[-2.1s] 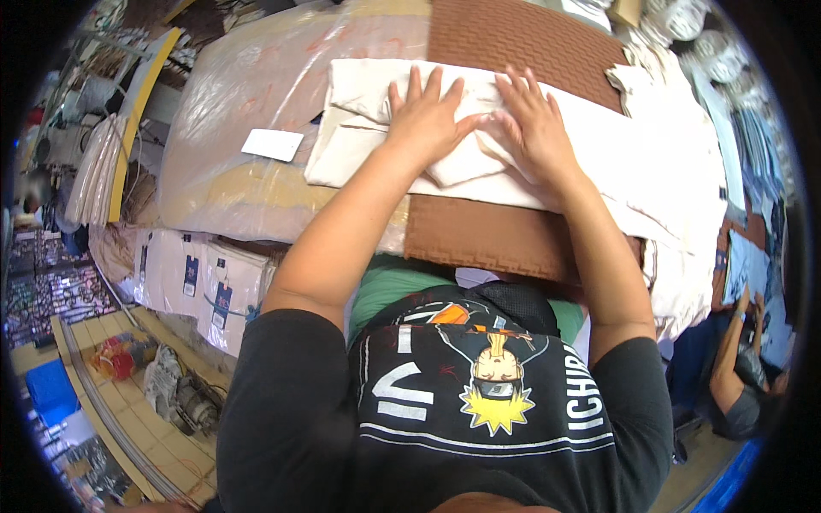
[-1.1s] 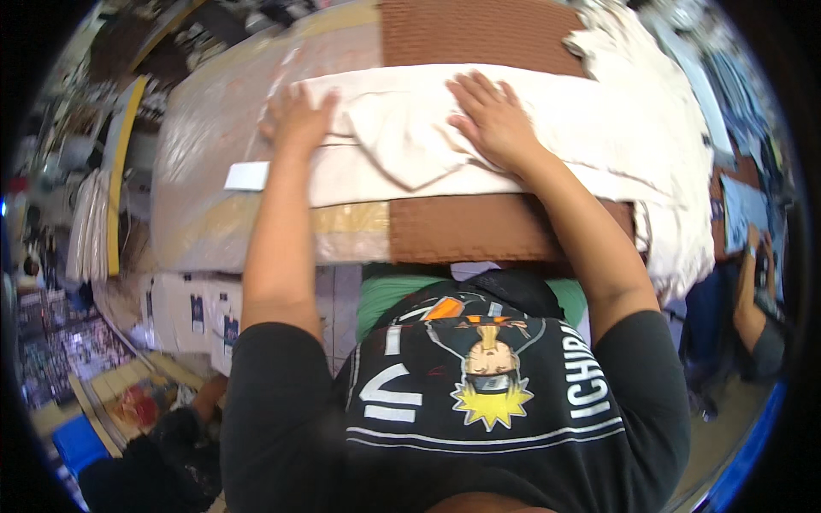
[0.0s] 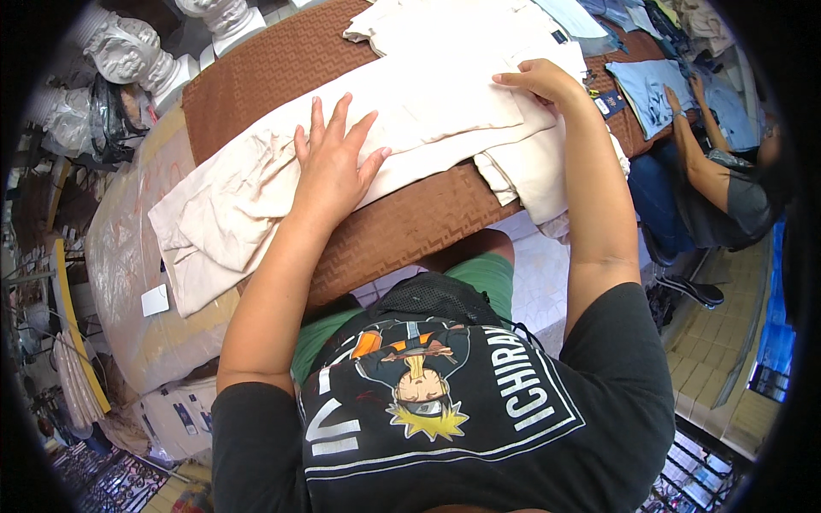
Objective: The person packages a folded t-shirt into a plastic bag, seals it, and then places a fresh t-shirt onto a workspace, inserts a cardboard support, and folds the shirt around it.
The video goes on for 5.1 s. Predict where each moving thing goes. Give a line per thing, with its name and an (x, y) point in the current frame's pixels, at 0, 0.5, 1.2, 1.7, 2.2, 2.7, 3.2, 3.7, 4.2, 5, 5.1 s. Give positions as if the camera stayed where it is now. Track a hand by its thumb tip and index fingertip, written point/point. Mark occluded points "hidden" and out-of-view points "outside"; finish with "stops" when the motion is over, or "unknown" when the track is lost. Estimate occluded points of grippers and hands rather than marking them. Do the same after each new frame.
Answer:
cream garment with white hang tag: (385, 128) (347, 169) (330, 165) (332, 167) (344, 160) (346, 150) (331, 163) (313, 155) (339, 150) (339, 151) (324, 159)
left hand: (383, 152)/(372, 117) (320, 80)/(365, 89) (338, 116)/(321, 96) (346, 133)/(320, 104) (337, 139)/(308, 104) (380, 56)/(370, 60) (353, 51)/(348, 36) (361, 191)/(357, 176) (389, 44)/(363, 53) (373, 35)/(368, 34) (346, 37)/(337, 36)
right hand: (496, 82)/(516, 85) (421, 80)/(424, 40) (462, 113)/(467, 94) (417, 89)/(418, 85) (437, 101)/(441, 100) (433, 103)/(436, 102) (464, 130)/(466, 122) (459, 164)/(462, 147) (444, 146)/(456, 150) (452, 155)/(463, 161) (453, 151)/(467, 159)

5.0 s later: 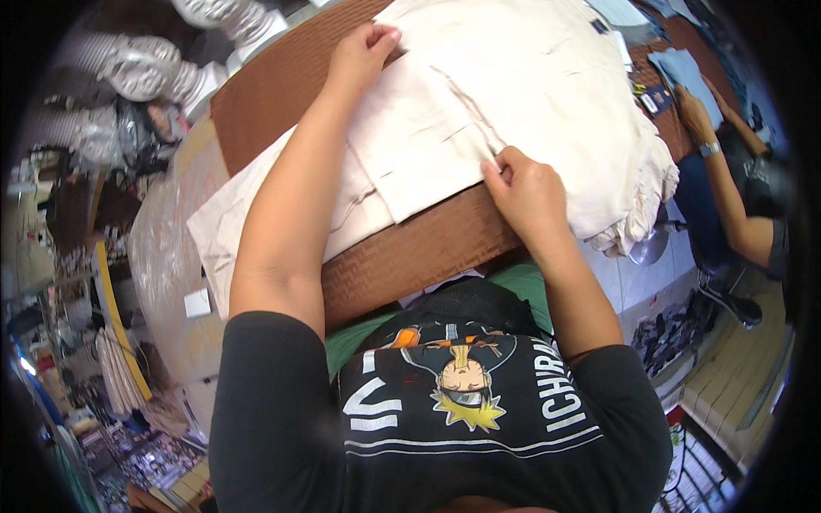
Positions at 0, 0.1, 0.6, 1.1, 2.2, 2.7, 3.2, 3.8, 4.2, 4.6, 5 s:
cream garment with white hang tag: (372, 160) (356, 169) (351, 173) (358, 168) (337, 177) (329, 185) (323, 191) (313, 192) (326, 212) (251, 213) (275, 218)
left hand: (398, 34)/(393, 33) (368, 38)/(360, 37) (347, 83)/(341, 79) (384, 132)/(364, 103) (425, 123)/(393, 90) (489, 184)/(451, 128) (465, 162)/(428, 123) (451, 161)/(430, 125) (438, 233)/(437, 181) (199, 261)/(214, 217) (219, 257)/(227, 247)
right hand: (490, 164)/(503, 170) (491, 160)/(506, 167) (471, 114)/(483, 109) (408, 98)/(409, 69) (492, 139)/(505, 138) (478, 138)/(497, 153) (465, 131)/(470, 141) (440, 80)/(415, 77) (464, 97)/(449, 90) (225, 102)/(227, 97) (227, 160)/(234, 151)

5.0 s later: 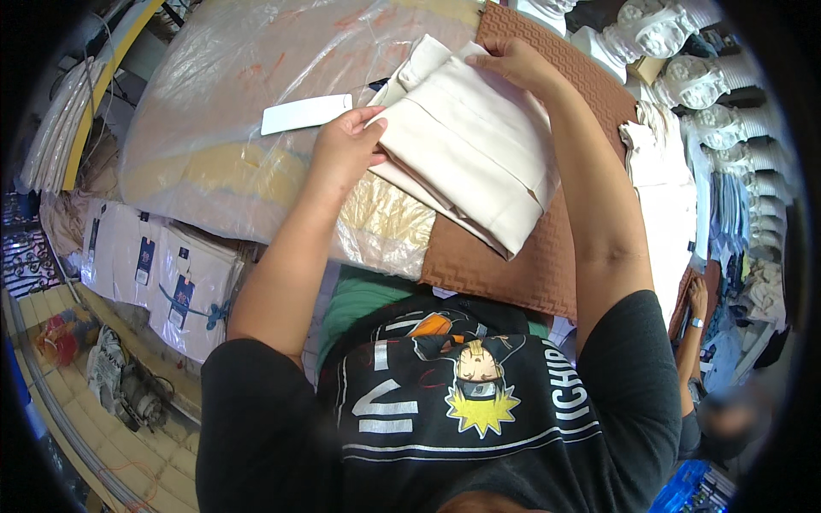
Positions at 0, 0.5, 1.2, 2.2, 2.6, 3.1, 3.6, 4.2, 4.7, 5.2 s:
cream garment with white hang tag: (462, 147) (443, 138) (446, 147) (458, 149) (454, 138) (451, 135) (446, 135) (450, 140) stops
left hand: (382, 116)/(382, 114) (359, 140)/(357, 127) (474, 119)/(466, 90) (466, 119)/(453, 76) (490, 121)/(484, 87) (447, 109)/(454, 77) (321, 89)/(316, 78) (401, 75)/(392, 64) (420, 63)/(404, 56) (437, 100)/(441, 82)
right hand: (468, 58)/(469, 56) (439, 54)/(443, 52) (426, 59)/(429, 54) (522, 190)/(537, 168) (473, 149)/(495, 118) (435, 107)/(450, 73) (401, 118)/(431, 78) (535, 99)/(545, 93) (549, 125)/(555, 128) (475, 135)/(493, 103)

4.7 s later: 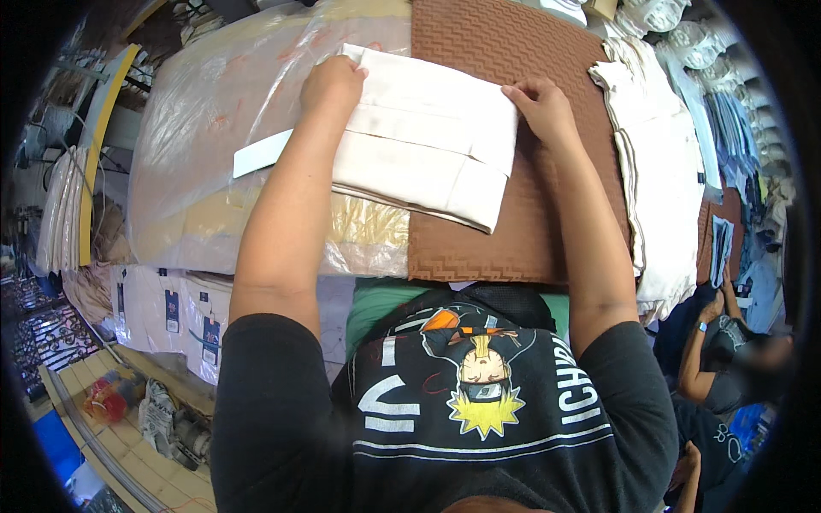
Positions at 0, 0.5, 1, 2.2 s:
cream garment with white hang tag: (423, 135) (416, 134) (406, 136) (406, 139)
left hand: (361, 69)/(347, 67) (384, 100)/(386, 81) (303, 167)/(299, 177) (303, 119)/(338, 95)
right hand: (507, 88)/(516, 90) (430, 122)/(440, 85) (331, 186)/(330, 130) (357, 193)/(328, 162)

